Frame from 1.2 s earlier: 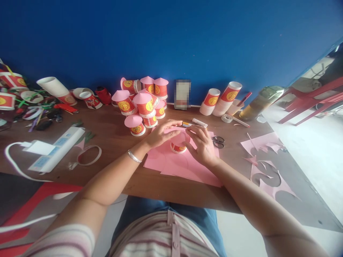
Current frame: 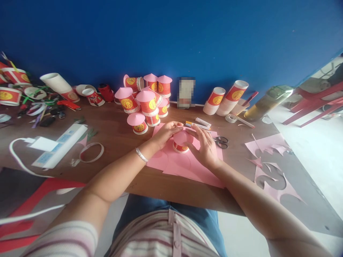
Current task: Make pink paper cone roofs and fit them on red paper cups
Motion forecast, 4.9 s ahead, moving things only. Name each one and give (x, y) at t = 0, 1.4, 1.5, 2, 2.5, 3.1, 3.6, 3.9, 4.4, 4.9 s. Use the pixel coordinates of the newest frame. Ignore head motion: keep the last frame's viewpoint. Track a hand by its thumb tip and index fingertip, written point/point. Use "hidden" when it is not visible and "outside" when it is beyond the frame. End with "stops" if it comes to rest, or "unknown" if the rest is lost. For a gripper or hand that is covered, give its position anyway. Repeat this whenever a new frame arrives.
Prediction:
left hand: (185, 127)/(183, 126) (180, 136)/(183, 129) (180, 137)/(183, 129) (181, 140)/(183, 129) (183, 144)/(185, 130) (184, 145)/(185, 132) (181, 139)/(182, 130) (181, 140)/(182, 131) (180, 137)/(182, 130) (184, 130)/(183, 133)
right hand: (185, 140)/(192, 123) (186, 141)/(189, 124) (186, 141)/(189, 124) (186, 141)/(189, 125) (186, 141)/(189, 125) (186, 141)/(188, 125) (192, 132)/(194, 122) (189, 134)/(191, 123) (189, 135)/(189, 123) (187, 139)/(185, 128)

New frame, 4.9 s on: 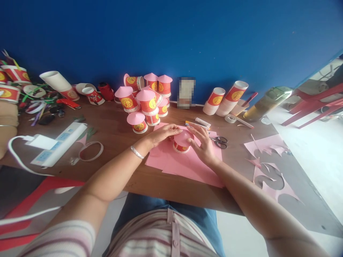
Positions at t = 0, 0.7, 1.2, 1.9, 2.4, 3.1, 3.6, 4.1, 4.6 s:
left hand: (184, 130)/(183, 132) (184, 129)/(184, 133) (184, 128)/(182, 131) (187, 128)/(186, 130) (178, 124)/(176, 125) (180, 132)/(179, 133) (181, 139)/(180, 132) unknown
right hand: (187, 139)/(185, 127) (186, 142)/(185, 126) (184, 141)/(182, 128) (184, 141)/(182, 127) (186, 140)/(185, 126) (185, 140)/(183, 129) (184, 140)/(183, 129) (183, 142)/(183, 128) (200, 131)/(197, 122)

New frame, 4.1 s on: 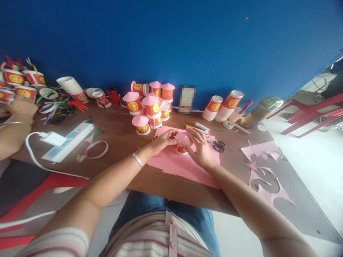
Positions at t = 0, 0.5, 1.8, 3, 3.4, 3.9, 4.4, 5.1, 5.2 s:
right hand: (183, 144)/(183, 131) (199, 134)/(196, 125) (187, 141)/(188, 127) (183, 143)/(188, 125) (183, 142)/(187, 125) (199, 113)/(194, 101) (196, 105)/(191, 94) (197, 125)/(197, 129) (198, 133)/(200, 139)

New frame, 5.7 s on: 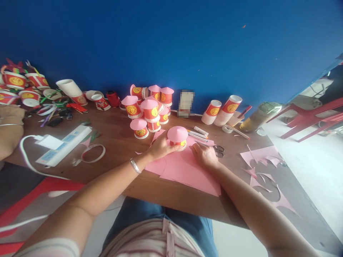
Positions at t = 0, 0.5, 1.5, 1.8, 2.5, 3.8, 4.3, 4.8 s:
red paper cup with pink cone roof: (177, 138) (172, 139) (135, 137) (123, 137) (124, 143) (138, 130) stops
red paper cup with pink cone roof: (139, 128) (139, 128) (139, 128) (139, 128) (139, 134) (179, 133) (177, 137) (176, 138)
red paper cup with pink cone roof: (131, 106) (131, 106) (131, 106) (131, 106) (131, 106) (131, 106) (127, 106) (119, 114)
left hand: (184, 147)/(181, 136) (177, 147)/(175, 136) unknown
right hand: (191, 146)/(194, 151) (192, 149)/(189, 151) (191, 149)/(189, 151) (171, 147)/(167, 138) (143, 142)/(144, 129) (173, 139)/(178, 129) (172, 143)/(175, 133) (172, 144)/(176, 134)

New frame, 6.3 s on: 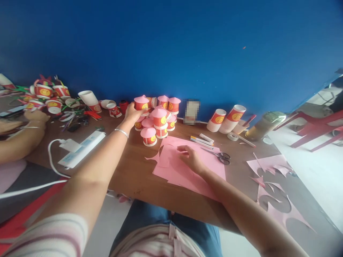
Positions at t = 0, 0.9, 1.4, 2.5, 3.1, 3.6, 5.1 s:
red paper cup with pink cone roof: (141, 105) (149, 104) (145, 104) (148, 107) stops
thin white ring of tape: (107, 156) (107, 156) (107, 156) (107, 156) (107, 156) (107, 156) (179, 149)
left hand: (149, 110)/(141, 103) (154, 109)/(148, 102) (149, 109)/(141, 102) (194, 165)/(179, 167) (199, 164)/(193, 163) (180, 154)/(180, 155) (177, 153)/(176, 157)
right hand: (178, 154)/(177, 149) (179, 157)/(176, 154) (179, 158)/(175, 155) (184, 154)/(181, 154) (224, 142)/(221, 140) (205, 153)/(201, 150) (208, 151)/(207, 150)

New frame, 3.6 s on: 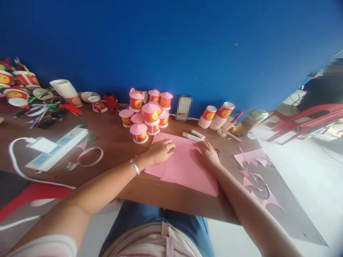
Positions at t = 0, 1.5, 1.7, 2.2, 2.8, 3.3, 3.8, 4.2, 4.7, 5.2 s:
thin white ring of tape: (91, 156) (170, 146) (171, 144) (177, 150) stops
left hand: (172, 151)/(172, 151) (169, 150)/(167, 154) (170, 146)/(168, 150) (174, 156)/(174, 158) (166, 139)/(174, 137) (163, 144)/(173, 141) (163, 144)/(173, 142) (163, 145)/(173, 142) (168, 140)/(174, 138) (178, 133)/(181, 134)
right hand: (196, 149)/(192, 146) (199, 147)/(197, 146) (199, 148)/(198, 147) (199, 148)/(198, 147) (202, 147)/(200, 143) (201, 148)/(198, 143) (200, 148)/(198, 143) (201, 148)/(198, 143) (201, 144)/(198, 142) (197, 136)/(196, 139)

